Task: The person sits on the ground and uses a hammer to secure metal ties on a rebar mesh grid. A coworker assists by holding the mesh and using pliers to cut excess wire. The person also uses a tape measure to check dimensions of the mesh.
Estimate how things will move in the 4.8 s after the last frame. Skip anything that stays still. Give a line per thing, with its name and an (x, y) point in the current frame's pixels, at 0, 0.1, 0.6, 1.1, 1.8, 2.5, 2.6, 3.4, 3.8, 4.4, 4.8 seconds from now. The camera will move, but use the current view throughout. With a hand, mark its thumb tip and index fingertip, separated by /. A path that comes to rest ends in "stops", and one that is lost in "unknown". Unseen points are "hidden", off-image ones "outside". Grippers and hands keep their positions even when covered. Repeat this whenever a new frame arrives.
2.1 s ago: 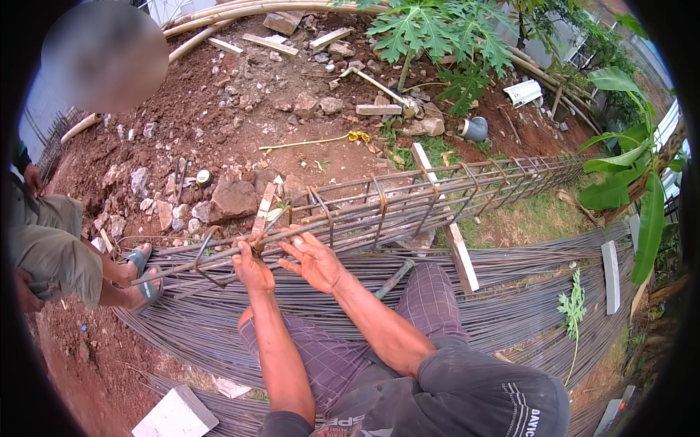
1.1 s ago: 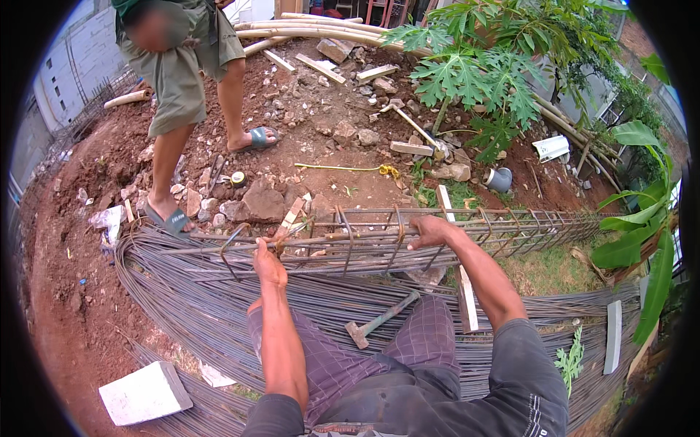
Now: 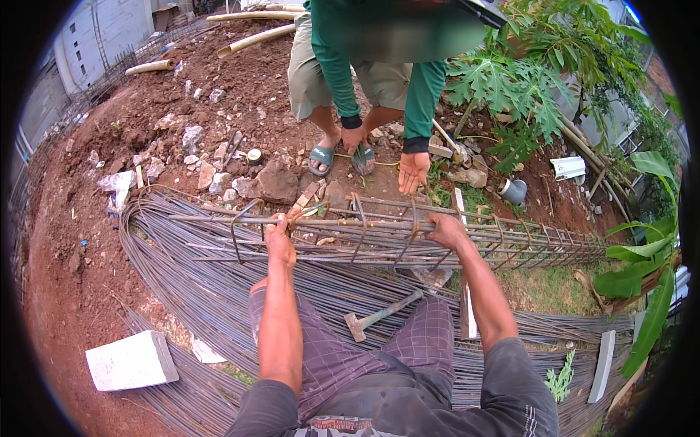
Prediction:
long rebar cage: (429, 236) (427, 236) (428, 236) (424, 234) (454, 239) (450, 240) (452, 239) (425, 241) (428, 236) (427, 235) (420, 235)
left hand: (282, 213)/(284, 213) (282, 211)/(283, 210) (287, 220)/(286, 217) (277, 226)/(280, 222) (270, 221)/(275, 219) (398, 252)/(376, 235) (400, 250)/(378, 235) (410, 250)/(387, 238) (405, 234)/(398, 221) (180, 222)/(188, 220) (180, 231)/(191, 230)
right hand: (423, 237)/(430, 222) (422, 238)/(428, 223) (417, 245)/(420, 231) (417, 247)/(420, 233) (416, 241)/(420, 233) (410, 243)/(414, 236) (422, 239)/(428, 227) (463, 241)/(471, 239) (465, 243)/(473, 238) (474, 248)/(478, 240) (466, 247)/(468, 241)

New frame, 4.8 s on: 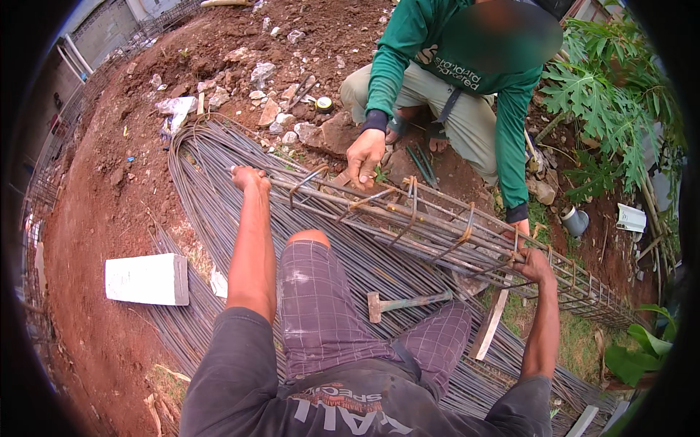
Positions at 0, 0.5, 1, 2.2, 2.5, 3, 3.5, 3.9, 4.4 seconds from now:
long rebar cage: (472, 243) (478, 246) (470, 241) (454, 224) (466, 229) (486, 250) (476, 248) stops
left hand: (228, 169)/(239, 171) (301, 207)/(290, 199) (356, 216)/(349, 222) (336, 219)/(339, 227) (347, 220)/(346, 231) (347, 217)/(345, 228) (343, 216)/(347, 222) (342, 205)/(348, 209) (343, 216)/(337, 220)
right hand: (512, 270)/(517, 264) (510, 264)/(516, 257) (506, 261)/(513, 253) (324, 216)/(341, 206) (320, 198)/(343, 197) (312, 214)/(332, 210) (307, 207)/(325, 206) (298, 195)/(315, 195) (306, 197)/(324, 194)

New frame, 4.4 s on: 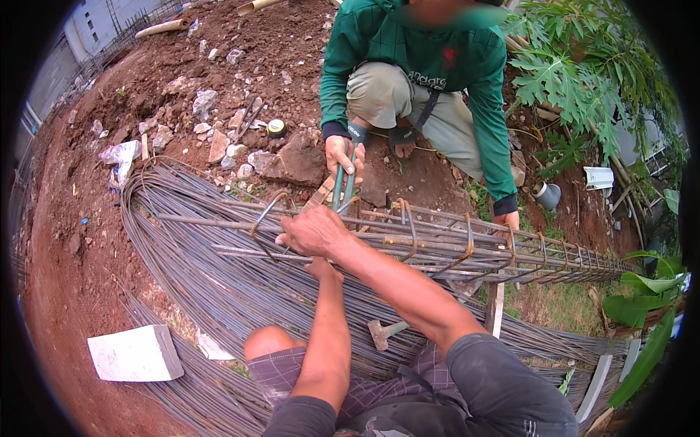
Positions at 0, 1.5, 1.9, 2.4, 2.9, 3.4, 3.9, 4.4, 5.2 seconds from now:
long rebar cage: (465, 248) (443, 243) stops
rusty steel pincers: (248, 118) (248, 118) (248, 118) (248, 118) (248, 118) (248, 118) (248, 118) (242, 102) (328, 298)
left hand: (319, 244)/(312, 248) (345, 266)/(345, 253) (381, 313)/(377, 297) (378, 318)/(379, 289) (214, 262)/(206, 260) (235, 263)/(218, 261) (242, 266)/(224, 264) (233, 267)/(215, 263) (294, 273)/(293, 267)
right hand: (281, 240)/(300, 231) (432, 352)/(432, 340) (430, 344)/(432, 336) (443, 335)/(441, 321) (350, 213)/(347, 187) (254, 139)/(251, 127) (250, 135)/(243, 129) (227, 95)/(230, 94) (316, 300)/(315, 287)

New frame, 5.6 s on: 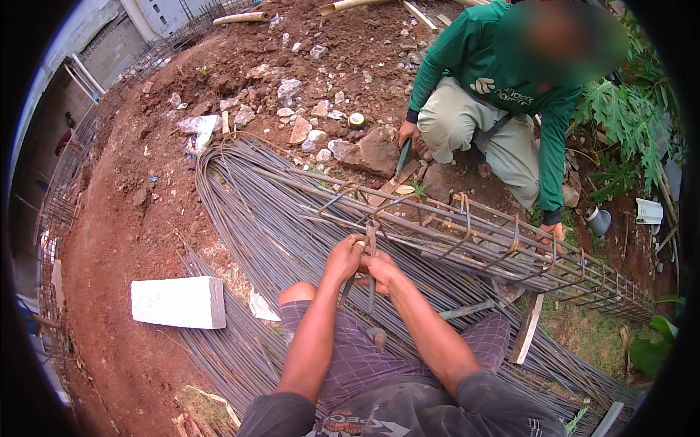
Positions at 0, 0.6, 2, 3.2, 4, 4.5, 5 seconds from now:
rusty steel pincers: (366, 265) (365, 259) (395, 256) (388, 271) (392, 270) (390, 268) (398, 258)
left hand: (359, 245)/(361, 239) (363, 236)/(362, 239) (374, 207)/(364, 207) (374, 181)/(362, 182) stops
right hand: (356, 258)/(351, 253) (361, 245)/(355, 250) (402, 268)/(409, 265) (385, 276)/(387, 267) (398, 274)/(387, 271) (392, 273)/(379, 275) (399, 275)/(407, 279)

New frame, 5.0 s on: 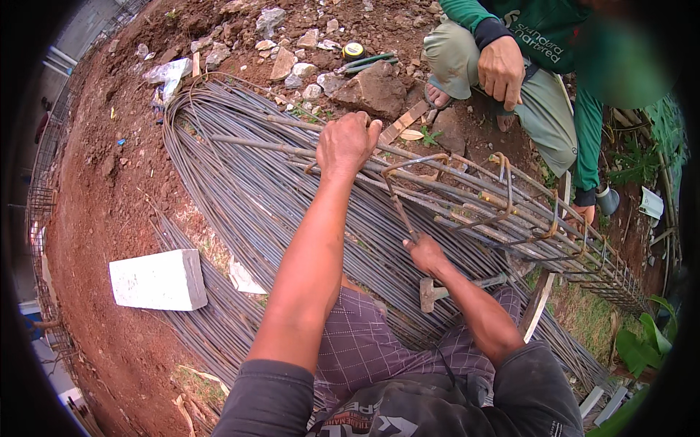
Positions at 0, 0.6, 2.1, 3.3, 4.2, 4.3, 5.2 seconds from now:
rusty steel pincers: (406, 220) (403, 230) (390, 237) (372, 230) (349, 255) (343, 239) (358, 222)
left hand: (379, 125)/(365, 125) (382, 127)/(368, 130) (374, 122)/(360, 121) (376, 120)/(363, 119) (371, 116)/(359, 115) (365, 115)/(355, 118) (301, 129)/(292, 130)
right hand: (405, 240)/(414, 244) (395, 238)/(397, 246) (383, 245)/(388, 238) (366, 225)/(357, 233) (344, 263)/(338, 261) (334, 243)/(329, 245) (344, 232)/(345, 230)

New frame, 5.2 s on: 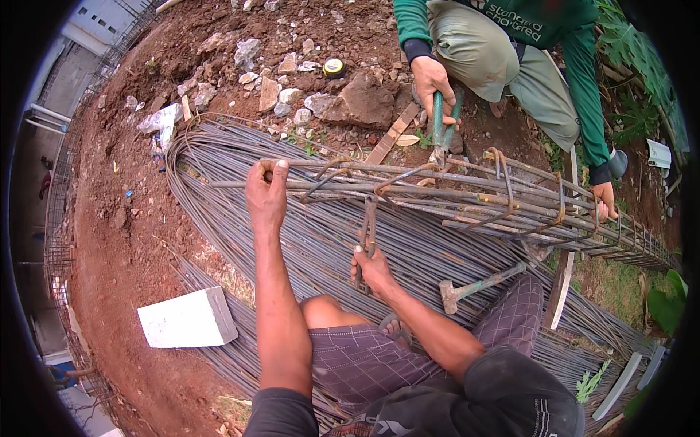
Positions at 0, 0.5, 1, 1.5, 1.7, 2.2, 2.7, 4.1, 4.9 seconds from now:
long rebar cage: (525, 205) (520, 206) (515, 200) (517, 200) (518, 201) (519, 200) (492, 213) (489, 223) (498, 208)
rusty steel pincers: (366, 238) (352, 204) (355, 200) (334, 207) (337, 197) (366, 224) (355, 252) (331, 251) (342, 246)
left hand: (289, 163)/(282, 165) (283, 173)/(274, 161) (236, 171)/(260, 151) (232, 171)/(259, 157) (238, 173)/(262, 161) (245, 169)/(267, 162) (290, 190)/(303, 197) (293, 165)/(293, 181) (297, 160)/(300, 180)
right hand: (354, 250)/(356, 248) (337, 212)/(342, 211) (341, 205)/(344, 207) (331, 215)/(334, 220) (327, 209)/(331, 215) (361, 249)/(361, 244) (355, 263)/(351, 250) (328, 260)/(327, 243) (339, 256)/(338, 264)

